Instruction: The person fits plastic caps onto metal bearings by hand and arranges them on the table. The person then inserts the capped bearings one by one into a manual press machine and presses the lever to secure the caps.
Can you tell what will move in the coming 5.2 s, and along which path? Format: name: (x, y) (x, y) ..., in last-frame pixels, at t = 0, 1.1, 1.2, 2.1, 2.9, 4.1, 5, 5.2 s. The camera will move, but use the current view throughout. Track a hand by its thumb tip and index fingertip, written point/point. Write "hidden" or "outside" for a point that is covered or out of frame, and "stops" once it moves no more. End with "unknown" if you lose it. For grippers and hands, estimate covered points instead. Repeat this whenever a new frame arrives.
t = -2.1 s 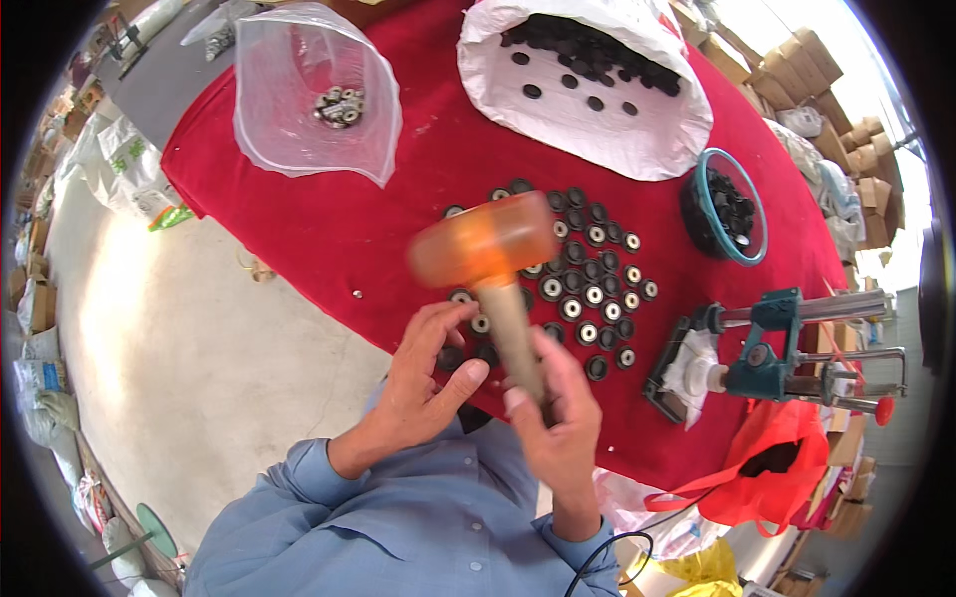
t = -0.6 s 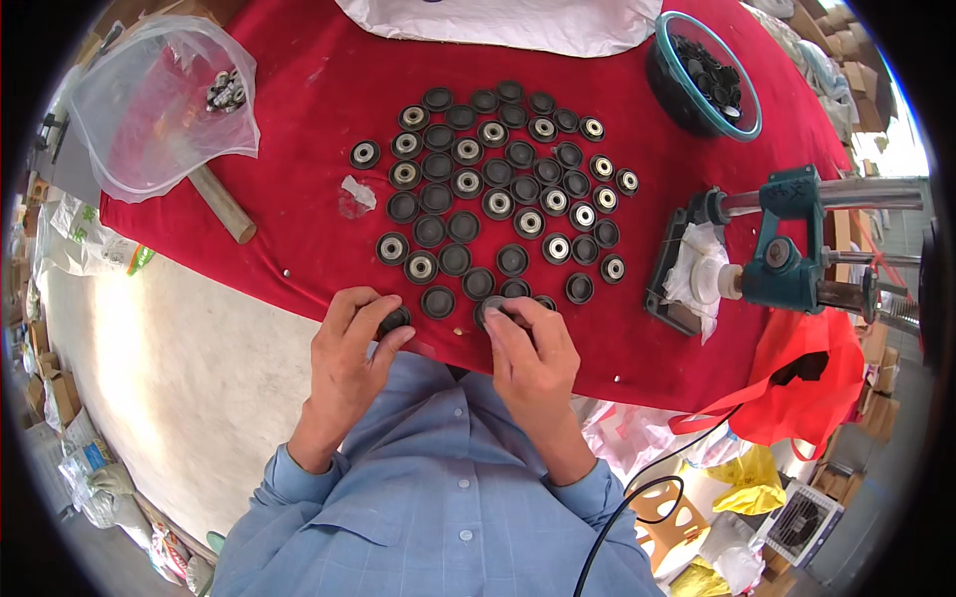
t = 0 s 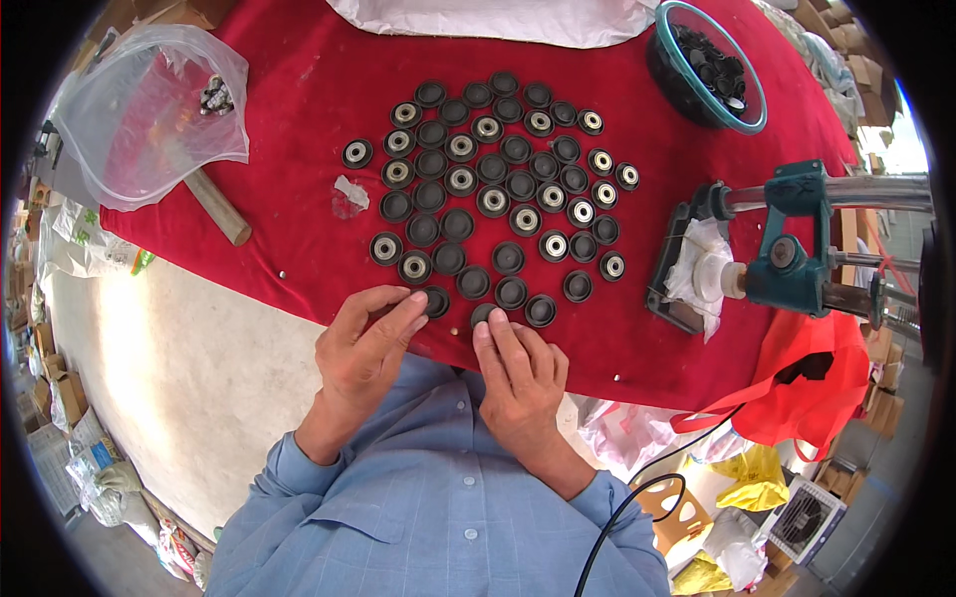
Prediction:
black plastic cap: (400, 309) (430, 299) (434, 301) (432, 298) (416, 262) (417, 265) stops
black plastic cap: (577, 285) (575, 286) (578, 290) (627, 282) (627, 301) (611, 265) stops
black plastic cap: (433, 301) (433, 301) (433, 301) (433, 301) (433, 301) (433, 301) (411, 336) (364, 292)
black plastic cap: (539, 310) (539, 310) (539, 310) (539, 310) (539, 310) (539, 310) (553, 296) (568, 230)
left hand: (418, 317)/(422, 293) (428, 319)/(439, 305) (430, 319)/(440, 306) (417, 310)/(416, 298) (402, 279)/(401, 272) (394, 312)/(419, 270) (423, 331)/(417, 311) (378, 295)/(372, 269)
right hand: (490, 362)/(482, 327) (572, 304)/(582, 273) (572, 304)/(584, 276) (628, 292)/(637, 271) (629, 310)/(636, 290) (610, 291)/(612, 265) (541, 302)/(550, 276) (563, 245)/(567, 226)

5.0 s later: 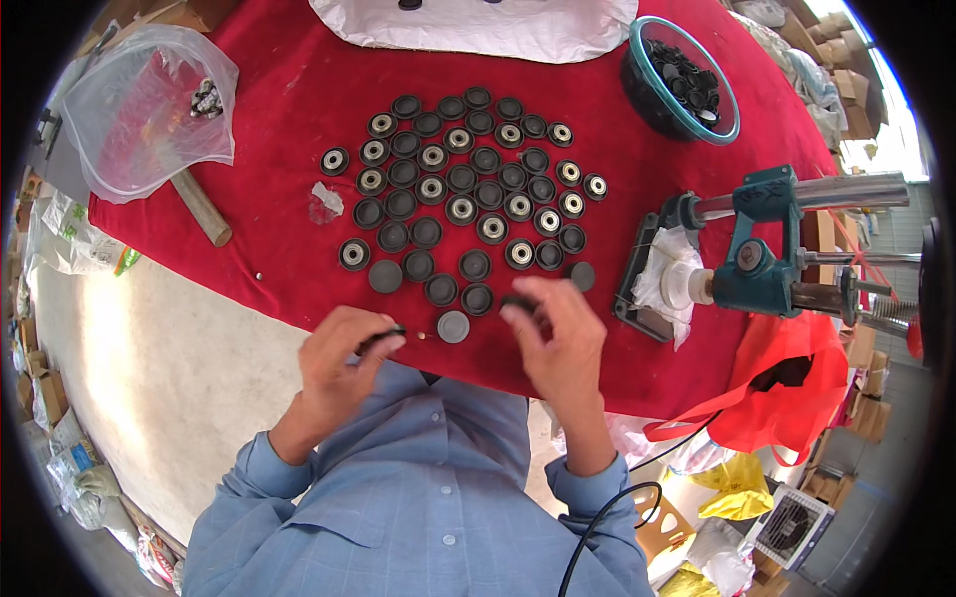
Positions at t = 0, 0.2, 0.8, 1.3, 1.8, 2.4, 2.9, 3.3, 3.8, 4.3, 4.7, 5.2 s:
black plastic cap: (379, 339) (336, 295) (344, 246) (355, 261) (357, 268) stops
black plastic cap: (520, 303) (534, 238) (519, 254) stops
black plastic cap: (476, 298) (476, 298) (476, 298) (476, 298) (481, 305) (495, 219) (490, 225) (489, 228) (487, 227) (462, 210) stops
black plastic cap: (369, 212) (369, 212) (369, 212) (369, 212) (369, 212) (369, 212) (366, 217) (371, 193) (364, 178) (370, 178) stops
black plastic cap: (475, 264) (475, 264) (475, 264) (475, 264) (475, 264) (475, 264) (475, 264) (475, 264) (475, 264) (483, 271) (479, 281) (466, 180)
left hand: (393, 336)/(387, 315) (351, 300)/(345, 274) (346, 263)/(349, 241) (358, 285)/(361, 265) (348, 294)/(363, 271) (356, 227)/(347, 197) (369, 229)/(355, 204) (384, 210)/(389, 180) (370, 200)/(378, 172) (361, 206)/(378, 178) (350, 220)/(380, 182) (383, 221)/(381, 199)
right hand: (509, 310)/(517, 284) (530, 254)/(534, 235) (523, 303)/(520, 265) (521, 297)/(520, 259) (472, 311)/(481, 278) (492, 240)/(494, 218) (494, 255)/(490, 225) (494, 268)/(492, 230) (493, 264)/(487, 230) (471, 292)/(465, 259) (477, 296)/(473, 262) (475, 206)/(475, 183)

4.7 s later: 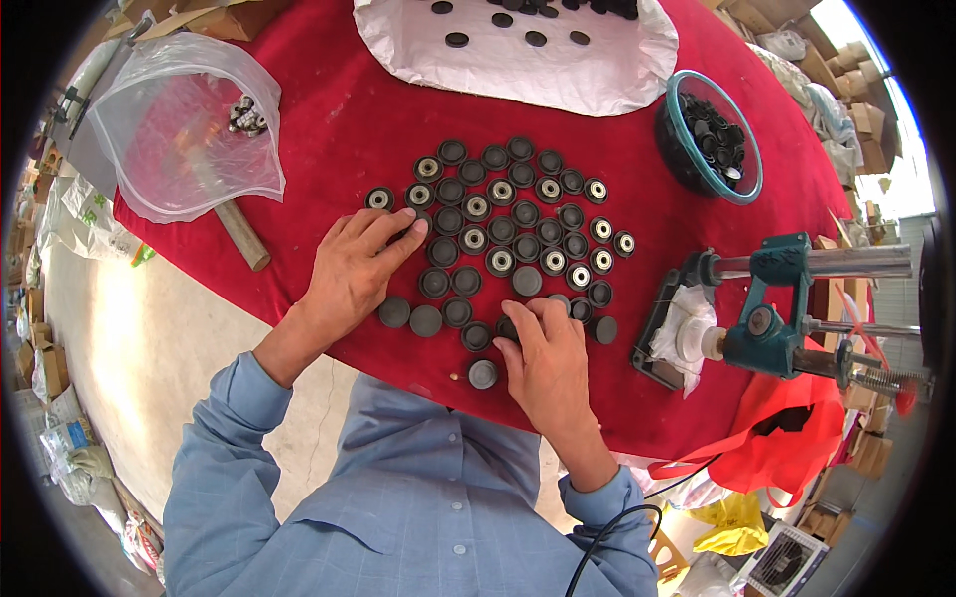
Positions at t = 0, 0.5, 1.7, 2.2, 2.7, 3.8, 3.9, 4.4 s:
black plastic cap: (509, 327) (505, 231) (498, 261) (527, 290) stops
black plastic cap: (433, 282) (433, 282) (377, 200) stops
black plastic cap: (575, 245) (575, 245) (575, 245) (575, 245) (593, 254) (583, 281) (583, 282) (578, 288)
left hand: (387, 257)/(421, 224) (422, 263)/(421, 243) (369, 203)/(372, 183) (367, 222)/(377, 198) (367, 230)/(378, 199) stops
right hand: (506, 339)/(506, 308) (511, 256)/(513, 235) (504, 297)/(501, 263) (584, 250)/(592, 221) (582, 262)/(593, 243) (588, 308)/(582, 288) (585, 311)/(581, 290) (579, 325)/(577, 301)

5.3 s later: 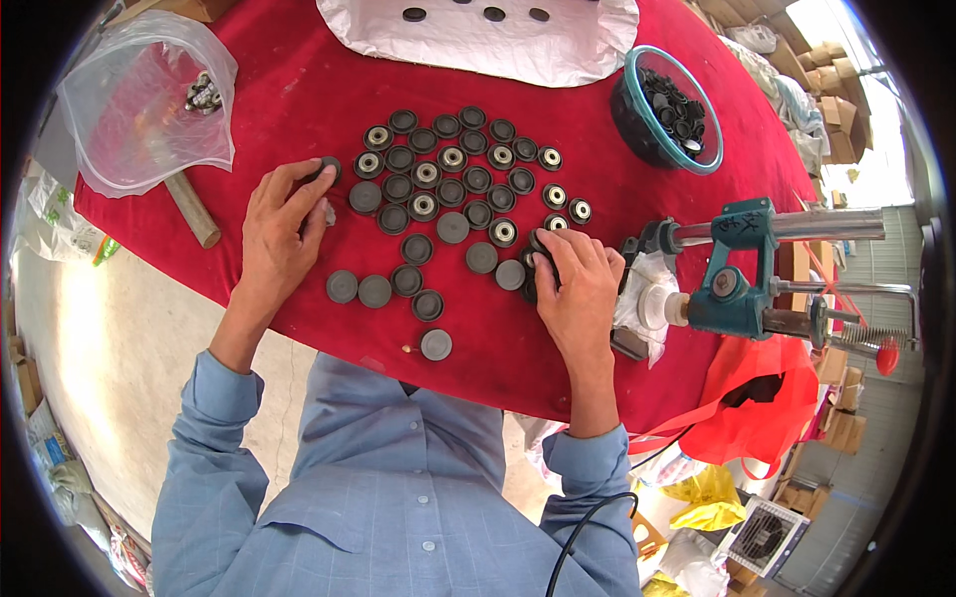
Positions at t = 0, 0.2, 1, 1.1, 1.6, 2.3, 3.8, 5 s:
black plastic cap: (541, 243) (561, 247) (532, 265) stops
black plastic cap: (532, 290) (532, 290) (532, 290) (532, 290) (532, 290) (553, 291) (560, 224) (560, 224)
right hand: (542, 256)/(545, 234) (551, 252)/(555, 232) (537, 303)/(536, 271) (537, 303)/(536, 271) (558, 296)/(562, 269) (553, 297)/(562, 275) (534, 322)/(530, 280) (559, 267)/(570, 247)

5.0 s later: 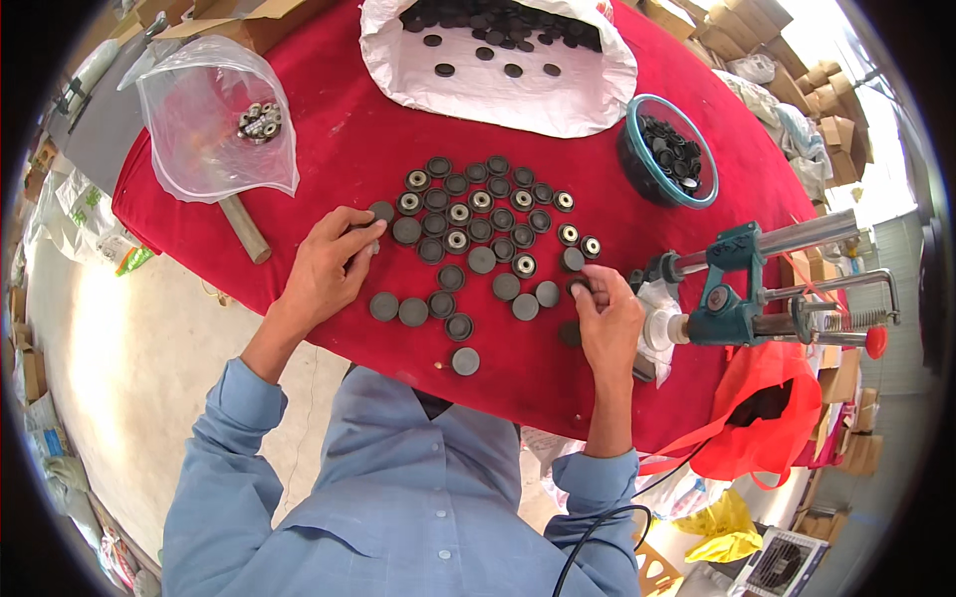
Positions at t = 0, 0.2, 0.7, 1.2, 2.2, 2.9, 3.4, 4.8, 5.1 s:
black plastic cap: (580, 282) (556, 263) (526, 262) stops
black plastic cap: (441, 304) (441, 304) (437, 305) (442, 307) (408, 197) (410, 202) (411, 204) (402, 222) (402, 162)
black plastic cap: (451, 278) (451, 278) (451, 278) (451, 278) (451, 278) (461, 283) (467, 258) (460, 240) (460, 240)
left hand: (372, 249)/(387, 224) (394, 274)/(399, 256) (441, 312)/(434, 290) (443, 319)/(441, 293) (398, 211)/(406, 193) (377, 232)/(412, 205) (386, 236)/(410, 207) (420, 245)/(420, 219) (402, 169)/(409, 152)
right hand: (574, 299)/(583, 281) (554, 268)/(560, 247) (531, 276)/(529, 256) (529, 299)/(528, 267) (521, 298)/(526, 264) (479, 296)/(477, 267) (464, 276)/(467, 254) (471, 322)/(468, 290) (457, 341)/(464, 320)

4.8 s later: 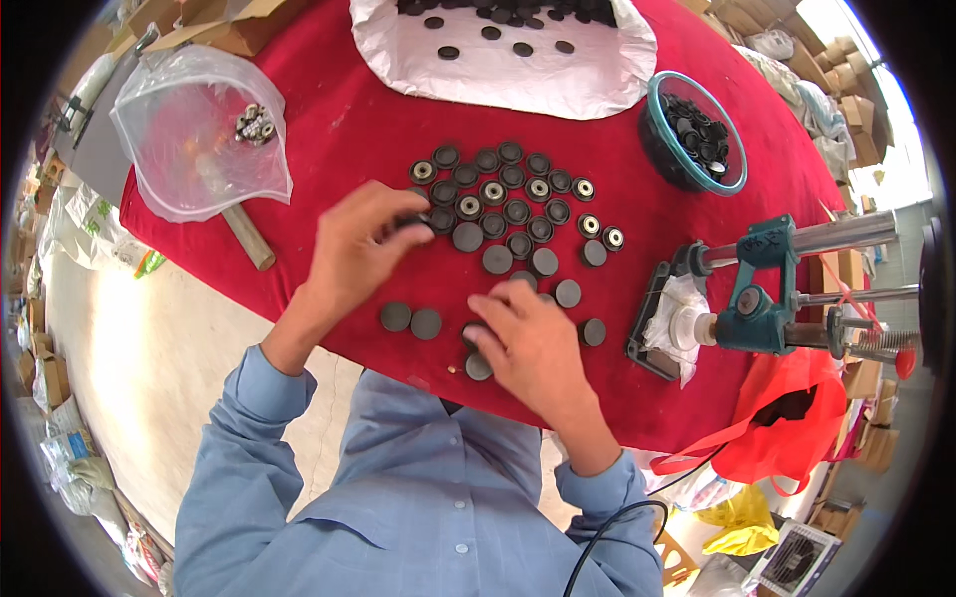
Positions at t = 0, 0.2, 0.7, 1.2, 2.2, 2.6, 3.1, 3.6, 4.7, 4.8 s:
black plastic cap: (406, 221) (404, 155) (420, 165) (422, 175) (424, 175) (416, 174) stops
black plastic cap: (475, 334) (477, 336) (470, 337) (616, 234) stops
black plastic cap: (539, 228) (539, 228) (539, 228) (539, 228) (539, 228) (544, 230) (607, 214) (587, 223) stops
black plastic cap: (445, 229) (445, 229) (445, 229) (445, 229) (445, 229) (445, 229) (449, 217) (440, 215) (475, 196) (476, 193)
left hand: (428, 243)/(425, 215) (404, 162)/(411, 143) (416, 196)/(428, 169) (401, 211)/(420, 175) (409, 214)/(428, 178) (410, 212)/(420, 179) (437, 237)/(442, 213) (437, 233)/(434, 208) (434, 231)/(468, 210) (431, 233)/(467, 212)
right hand: (485, 323)/(481, 290) (471, 341)/(478, 320) (467, 342)/(471, 318) (611, 245)/(619, 229) (620, 253)/(619, 229) (542, 241)/(544, 218) (604, 221)/(613, 207) (595, 242)/(591, 223) (529, 259)/(534, 237) (521, 261)/(529, 236)

